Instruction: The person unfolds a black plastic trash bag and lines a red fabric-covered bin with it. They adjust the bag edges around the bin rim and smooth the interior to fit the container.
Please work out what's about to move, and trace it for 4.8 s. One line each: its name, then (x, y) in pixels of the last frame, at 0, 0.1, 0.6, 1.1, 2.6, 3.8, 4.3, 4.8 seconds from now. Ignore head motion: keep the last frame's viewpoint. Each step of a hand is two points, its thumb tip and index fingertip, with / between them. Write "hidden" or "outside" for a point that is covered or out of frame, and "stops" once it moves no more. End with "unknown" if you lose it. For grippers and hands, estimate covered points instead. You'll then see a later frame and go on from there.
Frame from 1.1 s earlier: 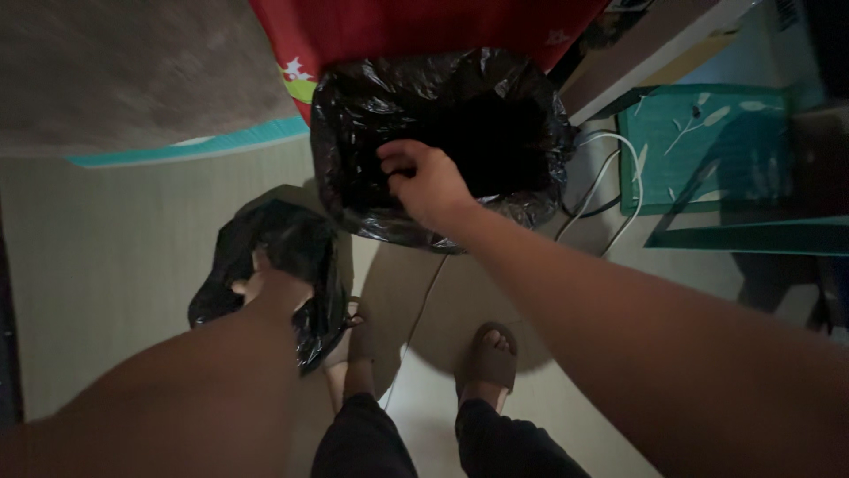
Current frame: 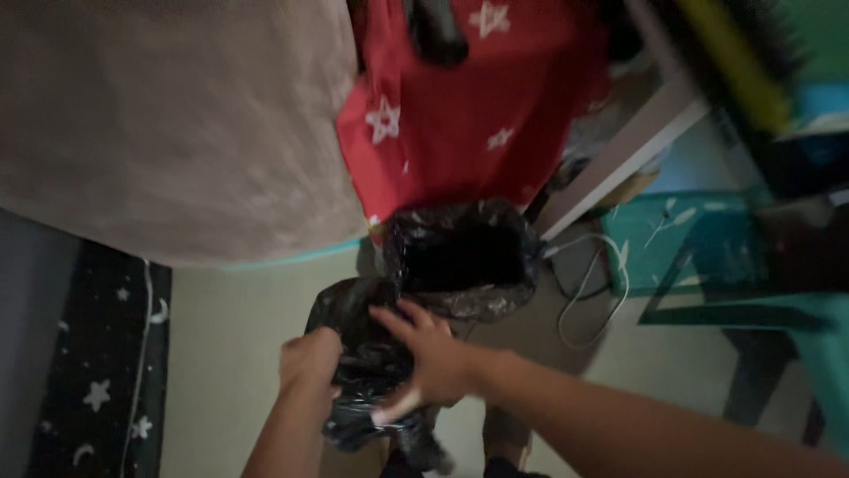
filled black plastic trash bag: (365, 362) (368, 364) (466, 372) (637, 307) outside outside outside outside
left hand: (332, 345)/(331, 348) (340, 344)/(339, 346) (428, 308)/(351, 273) (578, 276)/(575, 248) (814, 247)/outside outside outside outside
right hand: (390, 418)/(379, 313) (399, 422)/(377, 315) (505, 392)/(476, 348) (791, 308)/(755, 270) outside outside outside/(818, 469) outside/(756, 473)

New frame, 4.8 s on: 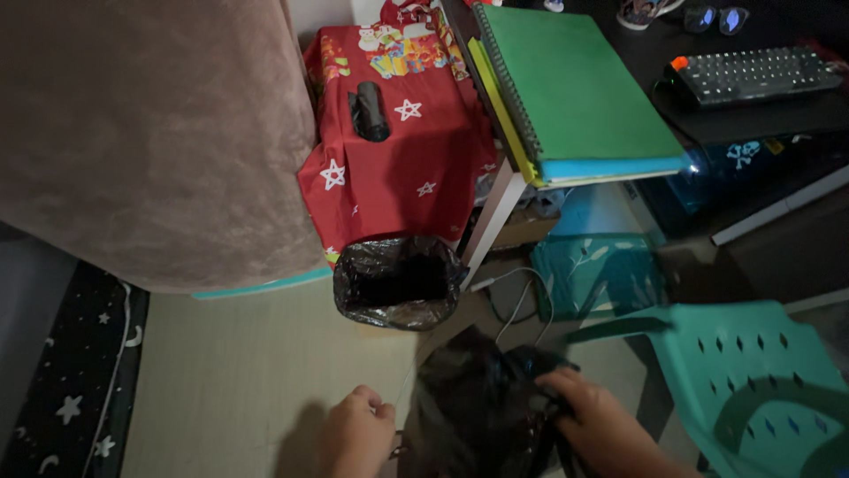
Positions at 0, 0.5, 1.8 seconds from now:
filled black plastic trash bag: (483, 406) (519, 394) (462, 401)
left hand: (385, 406)/(377, 406) (405, 394)/(401, 399) (371, 372)/(368, 374)
right hand: (562, 418)/(538, 385) (585, 420)/(550, 388) (526, 418)/(502, 391)

